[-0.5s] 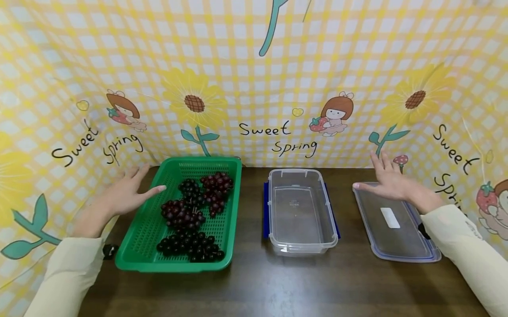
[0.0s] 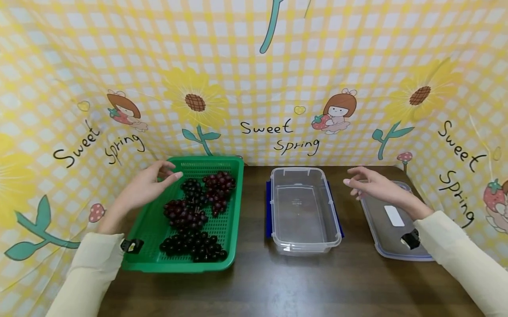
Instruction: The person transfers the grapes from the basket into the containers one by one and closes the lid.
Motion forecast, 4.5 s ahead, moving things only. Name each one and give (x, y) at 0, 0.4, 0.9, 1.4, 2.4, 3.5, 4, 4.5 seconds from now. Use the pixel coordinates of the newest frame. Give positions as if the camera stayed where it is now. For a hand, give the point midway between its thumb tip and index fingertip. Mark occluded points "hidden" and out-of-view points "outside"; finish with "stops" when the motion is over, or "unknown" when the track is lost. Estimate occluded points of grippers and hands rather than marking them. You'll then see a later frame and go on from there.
left hand: (172, 169) (184, 166) (196, 163) (205, 164) (215, 175) (218, 181) stops
right hand: (336, 176) (328, 185) (320, 190) stops

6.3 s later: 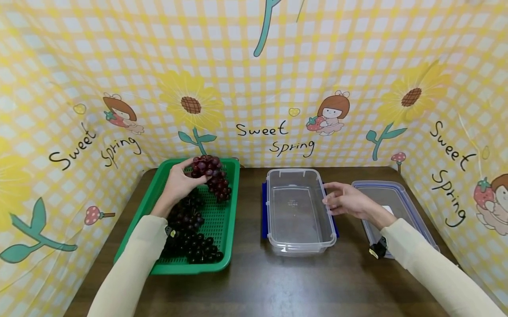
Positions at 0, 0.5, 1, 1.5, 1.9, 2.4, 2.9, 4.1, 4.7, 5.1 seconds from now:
red grape bunch: (212, 175) (210, 167) (216, 161) (230, 160) (242, 163) (262, 169) (276, 175) (290, 210) (299, 221) (303, 227)
left hand: (197, 166) (197, 160) (202, 153) (217, 152) (229, 154) (250, 160) (265, 165) (286, 199) (295, 214) (298, 222)

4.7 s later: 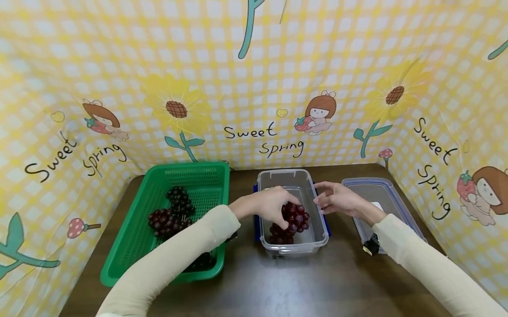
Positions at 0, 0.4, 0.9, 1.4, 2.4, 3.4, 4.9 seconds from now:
red grape bunch: (291, 222) (295, 228) (299, 234) (299, 235) (295, 235) (294, 230) (294, 230)
left hand: (286, 215) (290, 224) (296, 231) (295, 233) (296, 225) (272, 184) (172, 182)

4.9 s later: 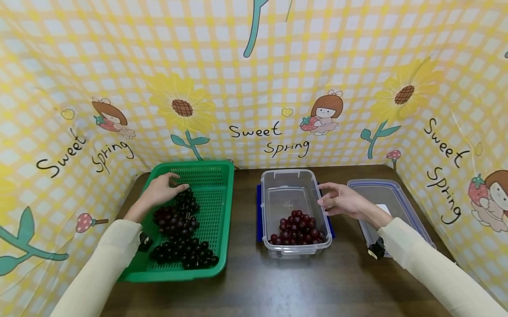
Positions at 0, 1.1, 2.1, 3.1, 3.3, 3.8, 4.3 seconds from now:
small black grape bunch: (187, 200) (187, 200) (187, 198) (192, 191) (192, 186) (196, 180) (210, 178)
left hand: (178, 180) (176, 190) (180, 192) (190, 181) (189, 176) (194, 168) (208, 165)

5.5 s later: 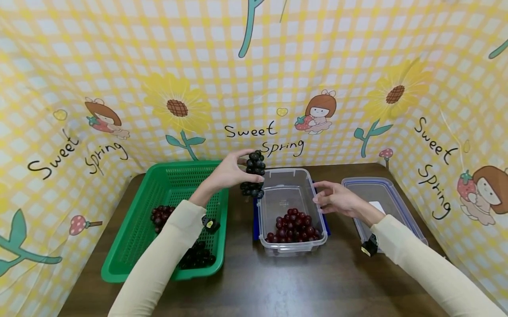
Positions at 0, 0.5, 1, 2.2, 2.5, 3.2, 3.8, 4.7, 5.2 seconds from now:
small black grape bunch: (254, 174) (270, 173) (284, 171) (299, 185) (300, 190) (300, 196) stops
left hand: (252, 163) (266, 162) (279, 160) (292, 176) (294, 183) (296, 196) (295, 194) (286, 178) (278, 174)

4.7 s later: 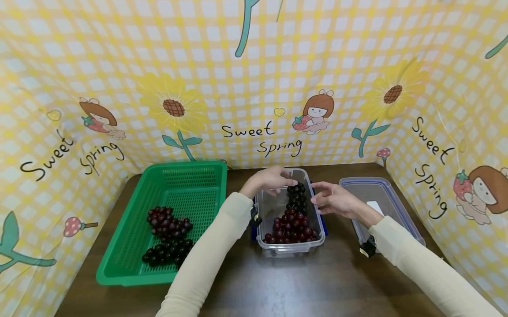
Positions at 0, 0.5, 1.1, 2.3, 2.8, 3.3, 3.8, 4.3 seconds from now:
left hand: (284, 178) (275, 174) (233, 171) (180, 216) (171, 221) (168, 221) (167, 226) (167, 229)

